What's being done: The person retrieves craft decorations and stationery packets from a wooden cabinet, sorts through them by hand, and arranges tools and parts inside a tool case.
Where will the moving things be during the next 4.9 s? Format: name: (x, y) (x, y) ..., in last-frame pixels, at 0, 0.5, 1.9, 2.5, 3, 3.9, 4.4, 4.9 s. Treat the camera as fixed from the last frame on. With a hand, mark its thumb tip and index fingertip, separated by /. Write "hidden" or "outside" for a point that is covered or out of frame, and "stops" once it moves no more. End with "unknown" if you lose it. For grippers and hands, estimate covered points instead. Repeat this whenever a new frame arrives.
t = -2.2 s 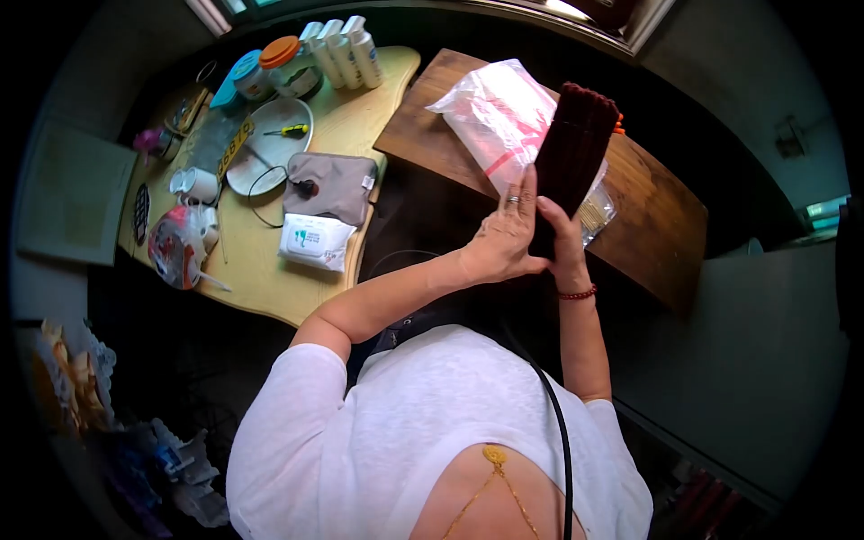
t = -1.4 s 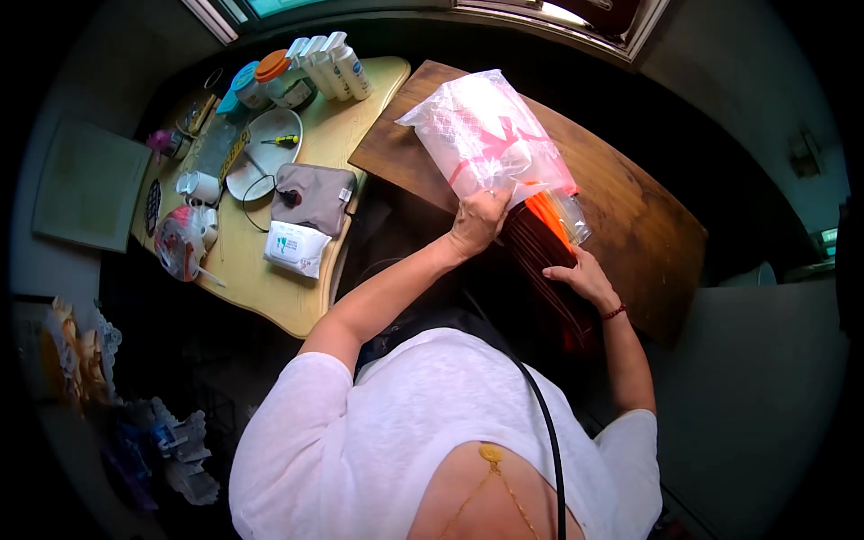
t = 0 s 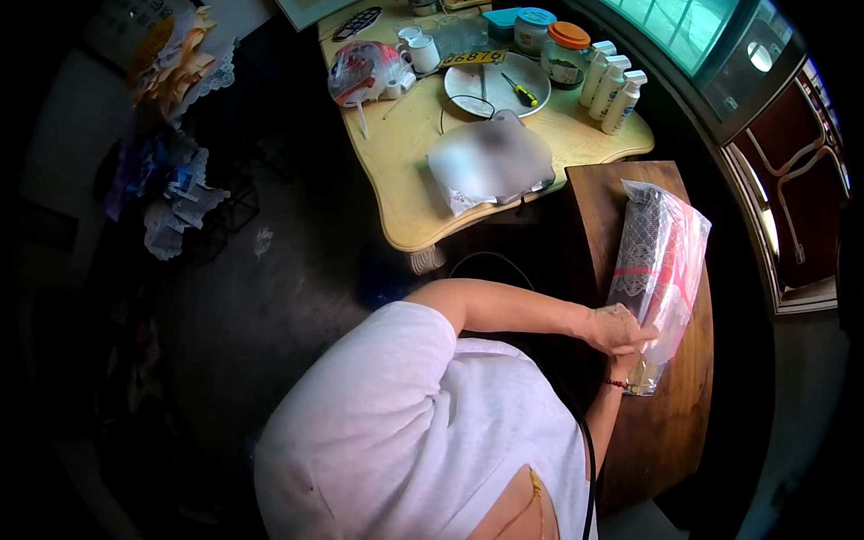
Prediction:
plastic bag with pink ribbon print: (660, 274) (646, 263) (646, 253) (656, 278) (651, 276) (654, 275) (648, 277) (650, 299)
white wet wipes pack: (459, 178) (462, 175) (403, 131) stops
left hand: (629, 340)/(653, 323) (467, 171)/(468, 174) (552, 208)/(565, 185) (605, 324)/(637, 317) (588, 288)/(608, 278) (583, 291)/(594, 276) (584, 269)/(590, 273) (605, 281)/(625, 297)
right hand: (626, 315)/(640, 309) (610, 346)/(617, 339) (532, 367)/(541, 373) (517, 403)/(523, 408) (631, 396)/(639, 397) (640, 341)/(656, 352) (627, 322)/(620, 326) (634, 333)/(624, 332)

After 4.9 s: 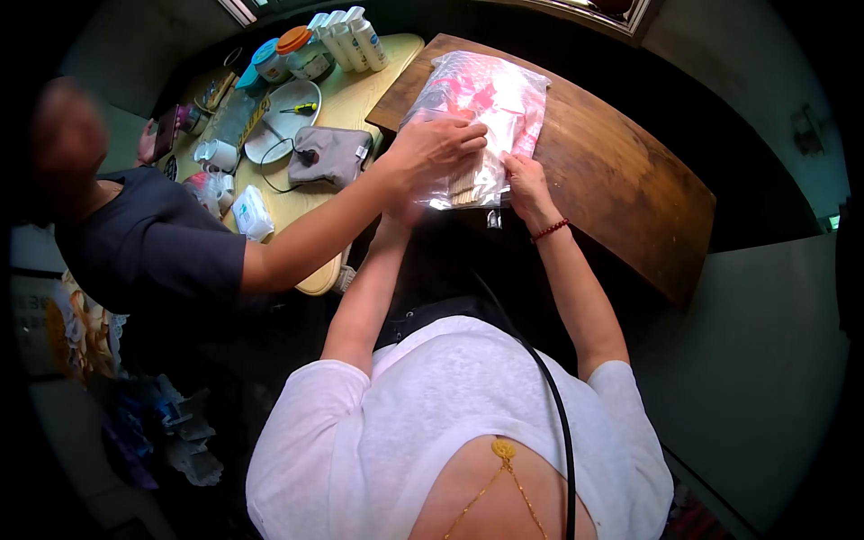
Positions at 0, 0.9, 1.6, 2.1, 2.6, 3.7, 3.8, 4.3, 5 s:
plastic bag with pink ribbon print: (483, 119) (480, 136) (477, 132) (455, 141) (440, 133) (376, 194) (362, 209) (321, 264) (334, 266)
left hand: (426, 144)/(456, 136) (429, 179)/(452, 173) (432, 180)/(451, 170) (426, 198)/(448, 204) (398, 167)/(415, 154) (309, 229)/(323, 204) (293, 243)/(306, 217) (263, 265)/(274, 253) (297, 261)/(319, 256)
right hand: (504, 151)/(496, 160) (526, 174)/(517, 178) (479, 214)/(479, 199) (446, 204)/(446, 189) (478, 148)/(478, 143) (424, 199)/(410, 202) (409, 213)/(396, 210) (364, 274)/(358, 264) (374, 292)/(373, 284)

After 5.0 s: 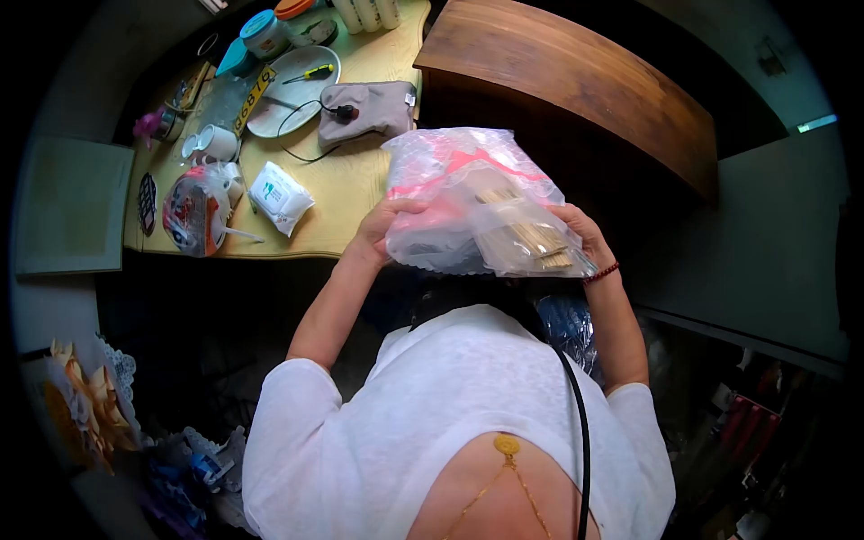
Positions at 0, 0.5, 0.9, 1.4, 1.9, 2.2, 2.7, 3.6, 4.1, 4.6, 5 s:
plastic bag with pink ribbon print: (473, 197) (391, 190) (377, 186) (359, 188) (365, 199) (396, 178) (394, 172) (459, 180) (508, 217) (505, 213) (497, 200)
wooden drawer: hidden hidden hidden (489, 142) (490, 175) (489, 182) (497, 160) hidden hidden hidden hidden
left hand: (419, 202)/(438, 195) (319, 219)/(338, 199) (302, 231)/(321, 211) (296, 235)/(310, 218) (298, 245)/(312, 223) (321, 211)/(342, 189) (322, 202)/(328, 186) (419, 192)/(412, 165) (475, 202)/(485, 198) (417, 175)/(414, 159) (412, 192)/(401, 166)
right hand: (544, 210)/(525, 207) (529, 185)/(524, 186) (505, 151)/(502, 151) (490, 136)/(485, 136) (483, 177)/(487, 177) (483, 186)/(483, 192) (490, 164)/(490, 158) (536, 167)/(509, 180) (547, 244)/(533, 242) (526, 225)/(516, 223) (510, 194)/(506, 193)

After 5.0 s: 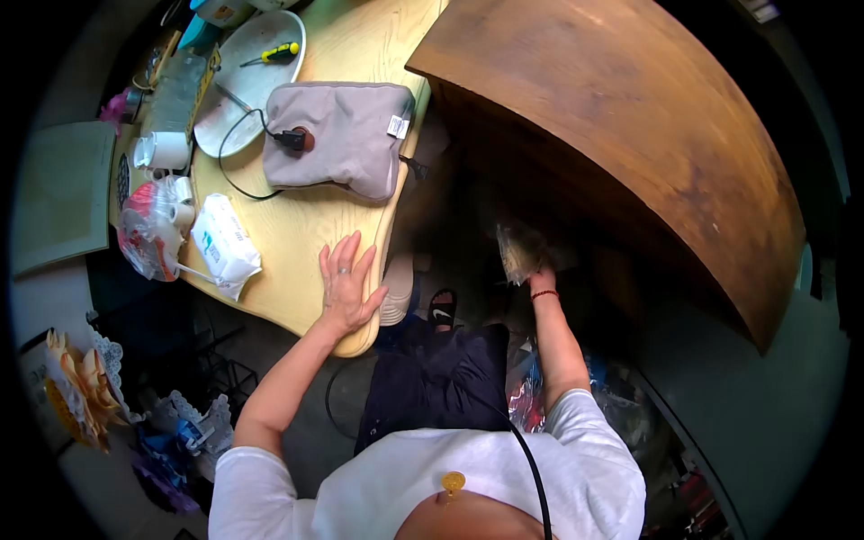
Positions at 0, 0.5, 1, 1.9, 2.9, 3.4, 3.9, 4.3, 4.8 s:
gray electric hot water bag: (337, 138) (337, 138) (337, 138) (317, 136) (460, 316) (628, 403) (448, 476) (524, 357) (514, 310)
left hand: (385, 287)/(372, 247) (384, 287)/(374, 253) (375, 284)/(370, 256) (292, 324)/(284, 311) (324, 334)/(234, 290) outside/(579, 503) unknown
right hand: (539, 245)/(533, 240) (505, 205)/(503, 203) (537, 283)/(531, 281) (303, 204)/(272, 164) (445, 382)/(377, 328) outside/(676, 524) (495, 484)/(503, 485) (603, 426)/(579, 413) (540, 319)/(534, 317)

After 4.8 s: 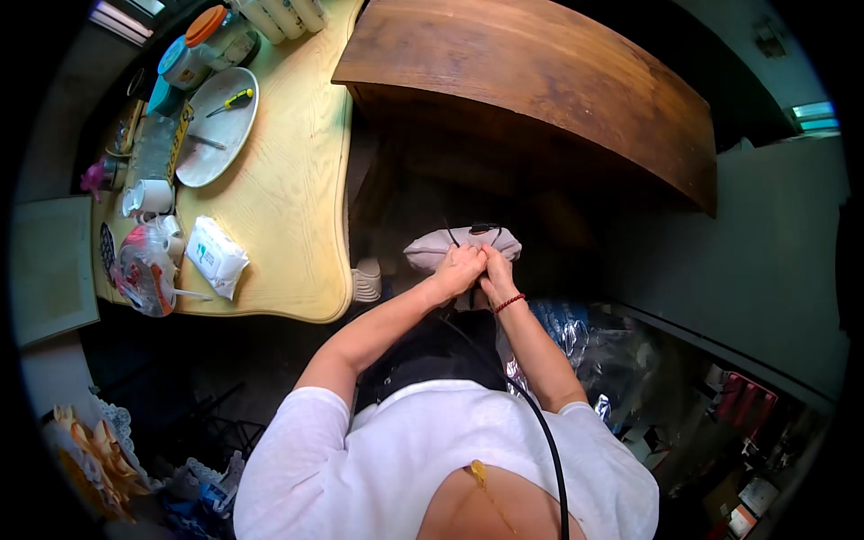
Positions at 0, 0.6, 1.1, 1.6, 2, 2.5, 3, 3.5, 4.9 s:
gray electric hot water bag: (462, 247) (514, 207) hidden hidden hidden hidden hidden hidden hidden
wooden cabinet door: (374, 189) (374, 189) (383, 178) (433, 178) (443, 162) hidden hidden hidden (505, 178)
slatted wooden cabinet door: (567, 223) (567, 223) (567, 223) (560, 219) (530, 228) (525, 184) hidden hidden (616, 251)
left hand: (476, 268)/(482, 255) (417, 238)/(410, 226) (376, 204)/(361, 195) (455, 184)/(451, 182) (456, 160)/(455, 154) (466, 154)/(467, 139) (545, 102)/(550, 74) (542, 98)/(539, 78) (545, 97)/(543, 80)
right hand: (483, 242)/(478, 244) (521, 205)/(524, 201) (526, 191)/(526, 181) (574, 242)/(584, 240) (527, 240)/(529, 236) (511, 171)/(511, 163) (537, 224)/(538, 220) (531, 212)/(530, 214) (570, 279)/(574, 279)

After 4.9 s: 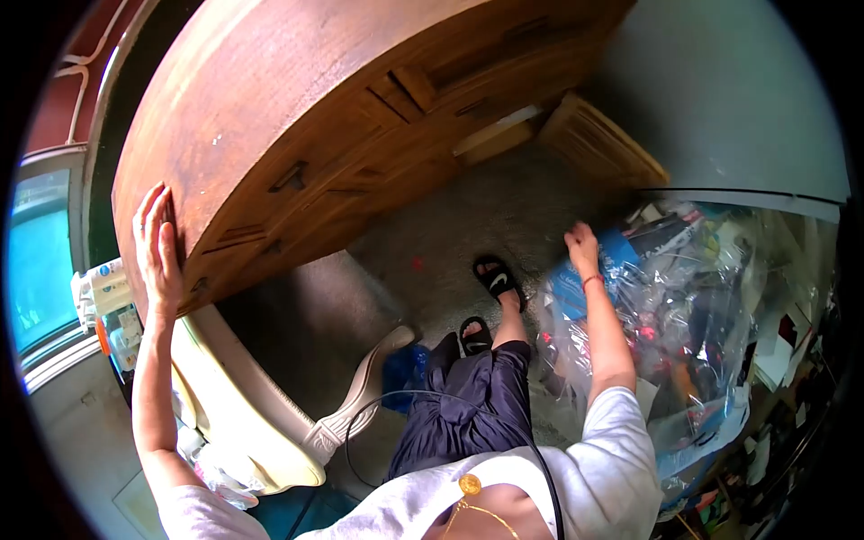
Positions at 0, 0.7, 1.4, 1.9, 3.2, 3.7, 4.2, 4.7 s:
Women's Day card packet: hidden hidden (480, 126) (480, 126) (468, 197) (470, 195) (458, 200) (411, 217)
pale blue stationery packet: hidden hidden (514, 120) (517, 109) (503, 103) (514, 139) (549, 193) (514, 207)
left hand: (164, 225)/(164, 191) (167, 221)/(165, 190) (178, 252)/(144, 245) (202, 225)/(183, 217) (464, 213)/(465, 203) (460, 216)/(454, 199) (438, 234)/(432, 210) (410, 257)/(399, 238)
right hand: (570, 232)/(577, 224) (626, 132)/(632, 125) (534, 124)/(532, 112) (510, 131)/(517, 122) (494, 113)/(507, 88) (520, 152)/(518, 137) (567, 205)/(552, 183) (537, 216)/(517, 200)

